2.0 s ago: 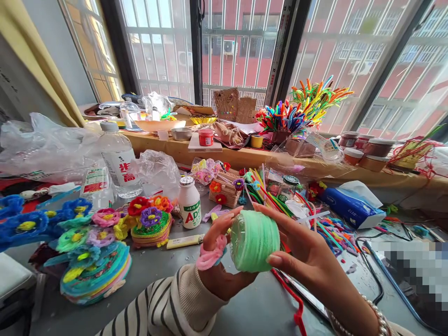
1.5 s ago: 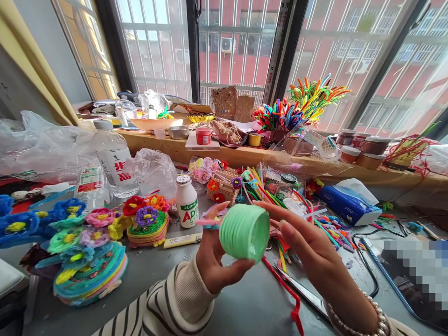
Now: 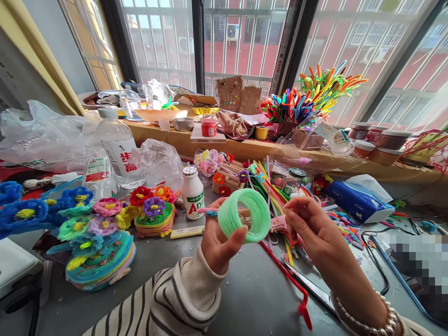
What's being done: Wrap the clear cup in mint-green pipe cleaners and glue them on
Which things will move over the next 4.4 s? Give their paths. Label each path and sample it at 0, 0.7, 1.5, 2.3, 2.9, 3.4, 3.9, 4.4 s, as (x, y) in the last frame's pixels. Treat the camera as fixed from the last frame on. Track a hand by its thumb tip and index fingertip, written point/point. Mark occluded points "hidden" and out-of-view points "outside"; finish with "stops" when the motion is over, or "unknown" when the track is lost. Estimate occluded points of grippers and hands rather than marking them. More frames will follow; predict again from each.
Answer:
clear cup wrapped in mint-green pipe cleaners: (244, 216) (241, 217) (254, 228) (256, 228) (257, 230) (257, 232) (257, 232) (251, 230)
left hand: (244, 225)/(231, 197) (239, 231)/(225, 204) (238, 234)/(262, 203) (233, 232)/(249, 198) (237, 233)/(249, 201) (241, 235)/(252, 201) (237, 236)/(252, 205) (225, 209)/(269, 228)
right hand: (287, 211)/(286, 212) (280, 240)/(277, 203) (283, 238)/(285, 198) (283, 239)/(281, 198) (285, 242)/(281, 202) (285, 243)/(281, 202) (286, 243)/(283, 200) (264, 257)/(265, 199)

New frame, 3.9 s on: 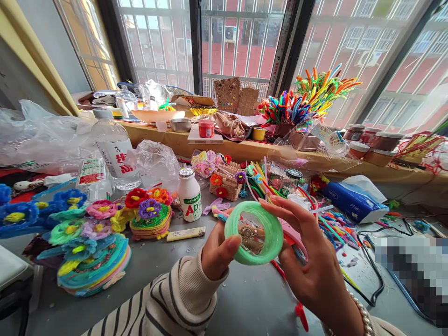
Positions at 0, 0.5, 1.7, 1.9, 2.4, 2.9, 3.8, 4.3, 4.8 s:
clear cup wrapped in mint-green pipe cleaners: (253, 233) (247, 231) (235, 186) (234, 187) (236, 187) (247, 192) (266, 205) (266, 210) (262, 207)
left hand: (234, 238)/(250, 206) (222, 211)/(266, 229) (223, 187)/(240, 183) (218, 187)/(239, 185) (222, 189)/(239, 184) (237, 198)/(249, 194) (260, 225)/(247, 195) (251, 223)/(255, 192) (240, 205)/(256, 198)
right hand: (282, 244)/(280, 202) (260, 259)/(262, 200) (304, 201)/(295, 192) (305, 203)/(296, 199) (298, 204)/(291, 200) (269, 221)/(264, 205) (290, 210)/(264, 215) (293, 210)/(260, 212) (283, 215)/(260, 219)

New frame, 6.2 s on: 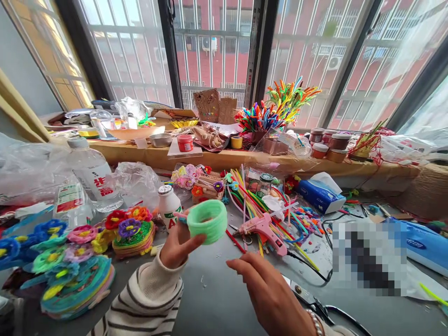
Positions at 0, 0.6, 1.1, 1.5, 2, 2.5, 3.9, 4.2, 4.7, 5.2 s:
clear cup wrapped in mint-green pipe cleaners: (207, 221) (230, 273) stops
bunch of long multicolored pipe cleaners: (258, 207) (258, 207) (258, 207) (258, 207) (258, 207) (258, 207) (273, 198) (276, 199) (260, 206) (270, 198)
left hand: (202, 235)/(203, 204) (221, 306)/(222, 243) (209, 224)/(207, 211) (222, 217)/(224, 207) (220, 222)/(223, 214) (220, 225)/(222, 215) stops
right hand: (247, 275)/(228, 265) (301, 253)/(296, 248) (298, 257)/(299, 256) (320, 258)/(316, 254) (297, 225)/(301, 224) (283, 202)/(281, 201) (271, 202)/(272, 204) (278, 200)/(283, 202) (251, 208)/(252, 201) (264, 200)/(265, 197)

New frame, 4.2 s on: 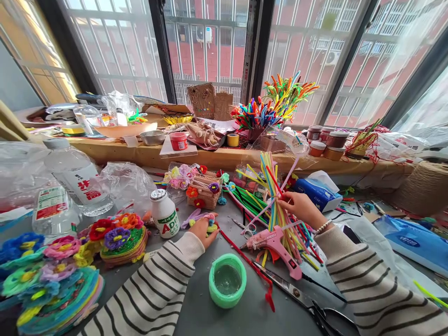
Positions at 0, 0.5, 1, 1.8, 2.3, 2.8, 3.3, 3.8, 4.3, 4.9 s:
bunch of long multicolored pipe cleaners: (274, 201) (258, 208) (268, 198) (272, 201) (269, 208) (270, 211) stops
left hand: (216, 229)/(218, 217) (216, 230)/(219, 217) (216, 230)/(218, 217) (216, 230)/(218, 217) (218, 228)/(219, 222) (224, 245)/(211, 256) (221, 252)/(220, 253) (224, 257)/(223, 251) (223, 255)/(222, 250) (217, 269)/(217, 258)
right hand: (277, 200)/(281, 203) (249, 209)/(250, 201) (262, 201)/(263, 197) (271, 195)/(268, 194) (276, 201)/(270, 195) (233, 312)/(229, 296) (233, 303)/(233, 294) (231, 296)/(231, 299) (229, 300)/(231, 295) (226, 301)/(231, 294)

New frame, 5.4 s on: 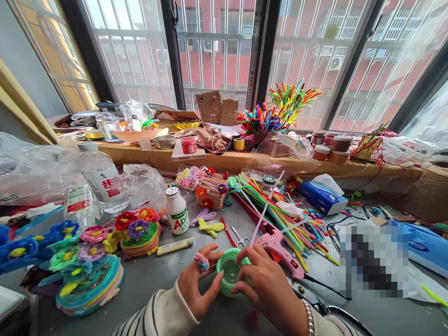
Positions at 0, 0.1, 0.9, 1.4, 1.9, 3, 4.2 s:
right hand: (233, 289)/(238, 289) (233, 289)/(238, 289) (232, 287)/(237, 286) (232, 285)/(236, 290) (233, 285)/(237, 288) (235, 286)/(236, 288) (233, 276)/(233, 278)

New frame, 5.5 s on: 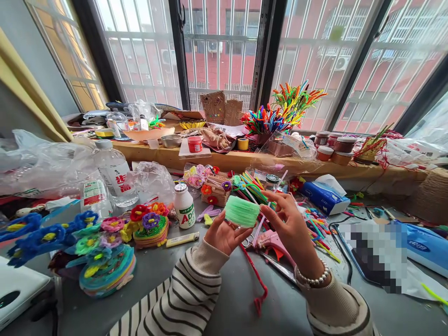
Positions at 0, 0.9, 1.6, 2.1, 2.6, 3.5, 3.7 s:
clear cup wrapped in mint-green pipe cleaners: (242, 212) (230, 206) (233, 201) (230, 200) (227, 200) (252, 220) (254, 222)
left hand: (224, 211)/(242, 205) (217, 208)/(232, 202) (217, 211)/(219, 200) (217, 210)/(223, 198) (211, 207)/(216, 203) (239, 228)/(235, 201) (244, 234)/(243, 208)
right hand: (262, 206)/(261, 195) (242, 222)/(250, 198) (268, 214)/(250, 194) (260, 207)/(251, 200) (266, 206)/(264, 214) (256, 211)/(251, 207) (259, 211)/(253, 206)

